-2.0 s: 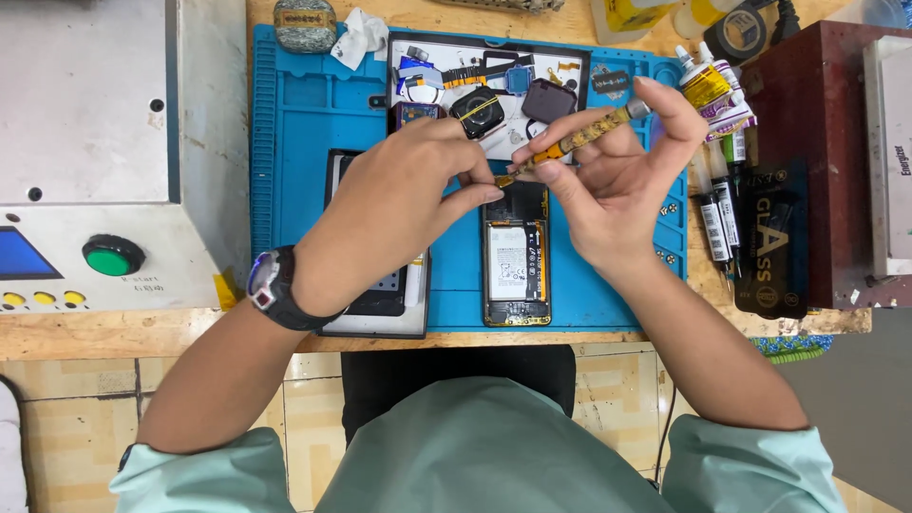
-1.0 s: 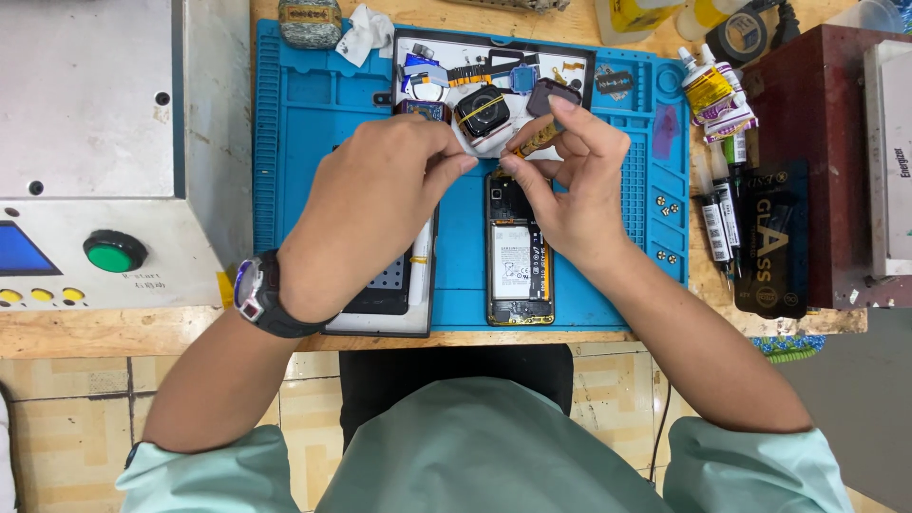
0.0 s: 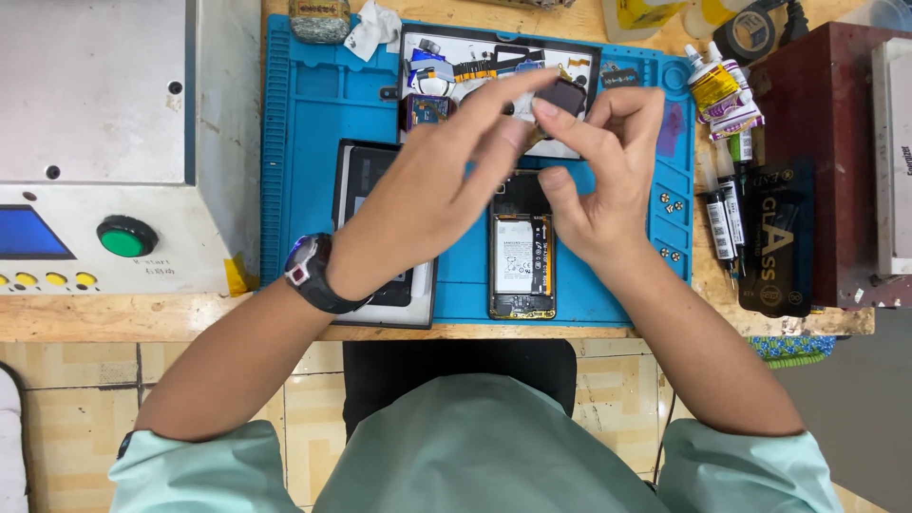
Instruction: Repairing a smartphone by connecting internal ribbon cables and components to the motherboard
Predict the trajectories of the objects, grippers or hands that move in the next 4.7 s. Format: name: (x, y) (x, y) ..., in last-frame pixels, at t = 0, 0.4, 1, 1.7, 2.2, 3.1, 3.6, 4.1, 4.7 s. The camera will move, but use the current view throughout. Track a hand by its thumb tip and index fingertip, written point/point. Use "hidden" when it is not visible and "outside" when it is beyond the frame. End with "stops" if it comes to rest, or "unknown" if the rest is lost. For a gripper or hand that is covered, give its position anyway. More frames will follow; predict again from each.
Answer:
yellow patterned precision screwdriver: (534, 135) (528, 140) (521, 139) (583, 115) (583, 112) (618, 222) (550, 281) (519, 299) (511, 309)
left hand: (507, 135)/(544, 74) (494, 102)/(517, 45) (491, 107)/(471, 127) (492, 154)/(493, 149) (490, 143)/(497, 146) (373, 196)/(371, 199) (381, 234)/(376, 233) (390, 255)/(379, 253) (516, 332)/(532, 276)
right hand: (551, 171)/(542, 107) (547, 164)/(546, 104) (505, 167)/(537, 113) (546, 143)/(631, 74) (546, 143)/(629, 71) (567, 228)/(647, 188) (525, 288)/(582, 262) (492, 299)/(522, 289) (539, 360)/(535, 293)

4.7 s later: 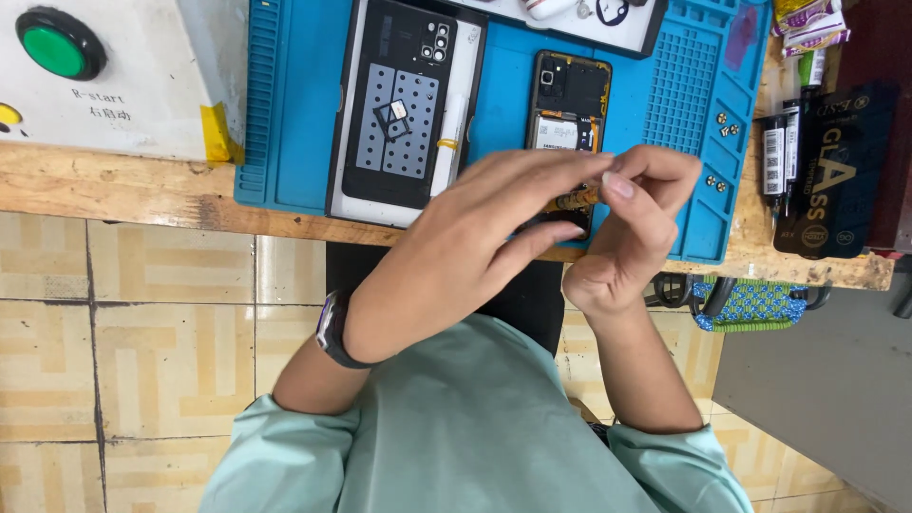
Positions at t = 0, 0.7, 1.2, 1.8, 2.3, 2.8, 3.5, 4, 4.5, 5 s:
yellow patterned precision screwdriver: (573, 200) (592, 202) (611, 220) (593, 202) (645, 197) (640, 202) (621, 209) (640, 219) (644, 215) (620, 204)
left hand: (570, 233)/(604, 161) (620, 218)/(616, 187) (564, 275)/(588, 191) (509, 272)/(498, 251) (549, 222)/(557, 215) (440, 152)/(442, 142) (397, 139)/(409, 128) (639, 253)/(629, 116) (589, 373)/(552, 260) (565, 284)/(554, 240)
right hand: (601, 263)/(607, 180) (627, 273)/(621, 171) (634, 287)/(621, 193) (563, 215)/(652, 171) (595, 211)/(719, 167) (593, 214)/(697, 179) (599, 230)/(666, 190) (681, 275)/(666, 204) (691, 279)/(673, 201) (587, 216)/(675, 179)

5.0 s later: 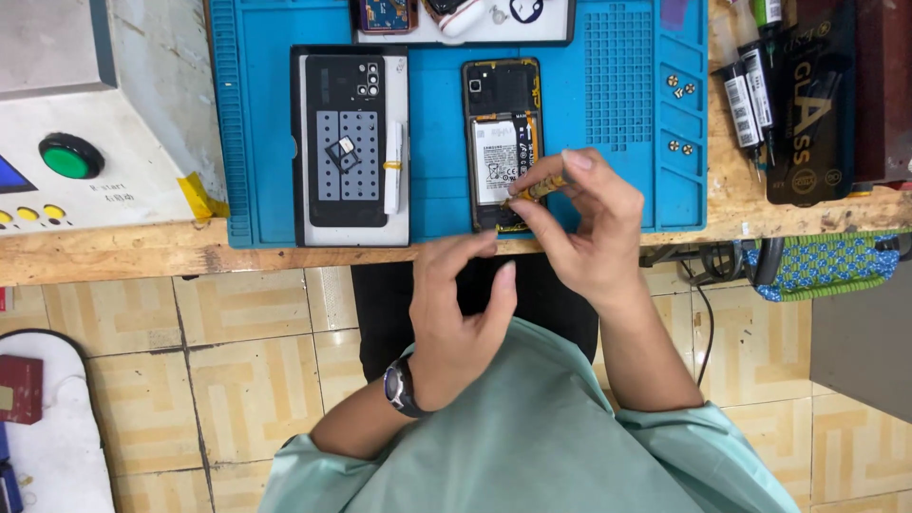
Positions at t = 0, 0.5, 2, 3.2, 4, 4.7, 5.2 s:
yellow patterned precision screwdriver: (542, 187) (610, 170) (552, 203) (574, 179) (568, 185) (638, 164) (587, 191)
left hand: (513, 271)/(487, 231) (493, 228)/(488, 216) (525, 312)/(520, 181) (508, 230)/(508, 196) (508, 228)/(507, 203) (447, 186)/(446, 172) (345, 146)/(337, 115)
right hand: (523, 203)/(577, 153) (572, 187)/(664, 135) (575, 245)/(570, 182) (544, 195)/(608, 139) (542, 205)/(602, 146) (603, 179)/(697, 128) (555, 198)/(593, 163)

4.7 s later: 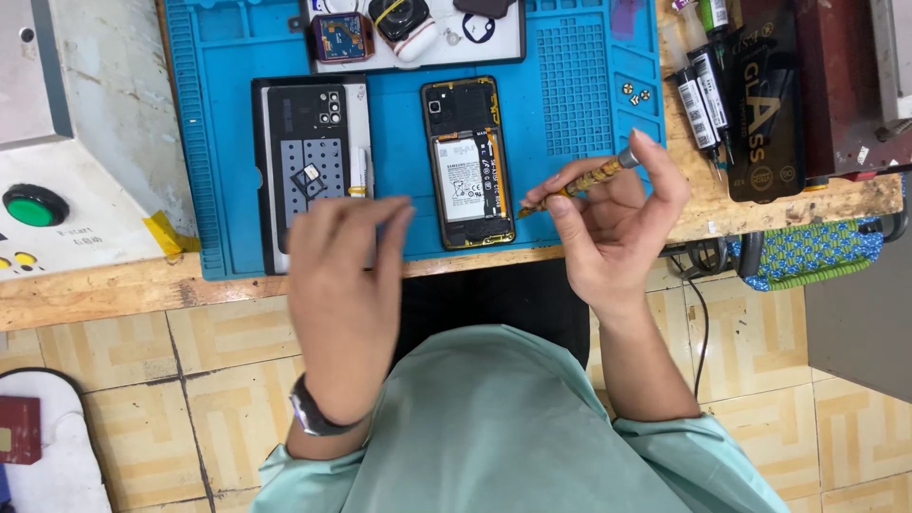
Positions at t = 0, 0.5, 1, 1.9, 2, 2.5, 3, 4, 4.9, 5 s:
yellow patterned precision screwdriver: (586, 180) (544, 207) (540, 195) (536, 196) (534, 197) (536, 211) (536, 214) (553, 198) (558, 203) (549, 216)
left hand: (405, 212)/(403, 199) (306, 180)/(297, 151) (492, 217)/(513, 166) (489, 246)/(489, 211) (488, 247)/(485, 209) (517, 292)/(526, 167) (455, 296)/(462, 226) (494, 237)/(496, 209) (304, 176)/(312, 171) (311, 179)/(311, 169)
right hand: (557, 195)/(633, 145) (516, 215)/(544, 181) (519, 208)/(540, 157) (515, 209)/(550, 166) (510, 214)/(539, 160) (561, 237)/(551, 194) (552, 235)/(554, 192) (537, 209)/(590, 165) (531, 222)/(598, 158) (520, 229)/(580, 181)

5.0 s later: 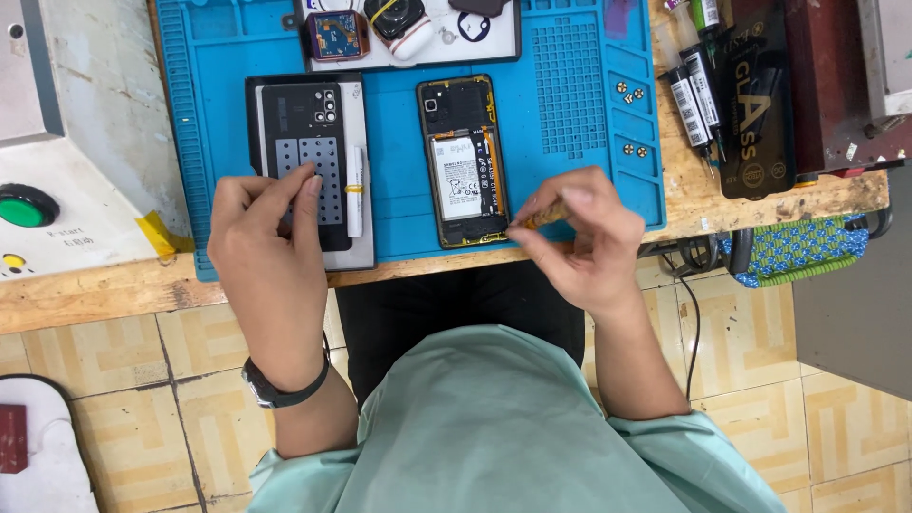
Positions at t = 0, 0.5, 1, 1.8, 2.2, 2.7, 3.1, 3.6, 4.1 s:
yellow patterned precision screwdriver: (546, 215) (525, 229) (530, 229) (534, 223) (578, 198) (534, 205) (526, 218) (500, 231) (500, 242)
left hand: (305, 178)/(304, 167) (483, 283)/(497, 150) (550, 359)/(509, 218) (472, 335)/(437, 267) (518, 247)/(503, 225) (319, 202)/(322, 177) (321, 205)/(321, 176) (459, 258)/(463, 149) (506, 376)/(495, 210)
right hand: (516, 228)/(577, 179) (538, 259)/(538, 214) (546, 261)/(541, 219) (511, 235)/(554, 201) (544, 209)/(633, 151) (506, 227)/(563, 176) (504, 230)/(548, 194) (522, 261)/(518, 216) (558, 301)/(513, 231)

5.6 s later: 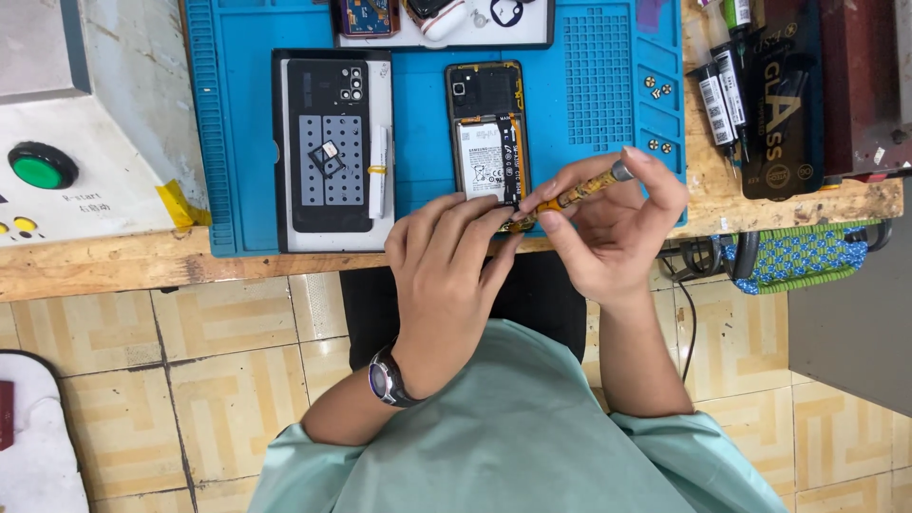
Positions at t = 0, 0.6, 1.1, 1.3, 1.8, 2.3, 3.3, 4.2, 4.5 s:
yellow patterned precision screwdriver: (579, 192) (607, 183) (602, 186) (603, 184) (574, 196) (573, 195) (532, 210) (516, 217) (516, 221)
left hand: (517, 235)/(506, 211) (499, 212)/(492, 230) (502, 207)/(499, 219) (502, 204)/(501, 216) (479, 198)/(486, 208) (487, 211)/(497, 206) (336, 156)/(343, 127) (454, 346)/(423, 268) (450, 344)/(434, 261)
right hand: (545, 209)/(621, 159) (569, 201)/(663, 143) (566, 203)/(658, 147) (568, 201)/(659, 144) (544, 216)/(616, 165) (543, 213)/(618, 165) (503, 226)/(556, 187) (560, 261)/(539, 208) (555, 257)/(541, 211)

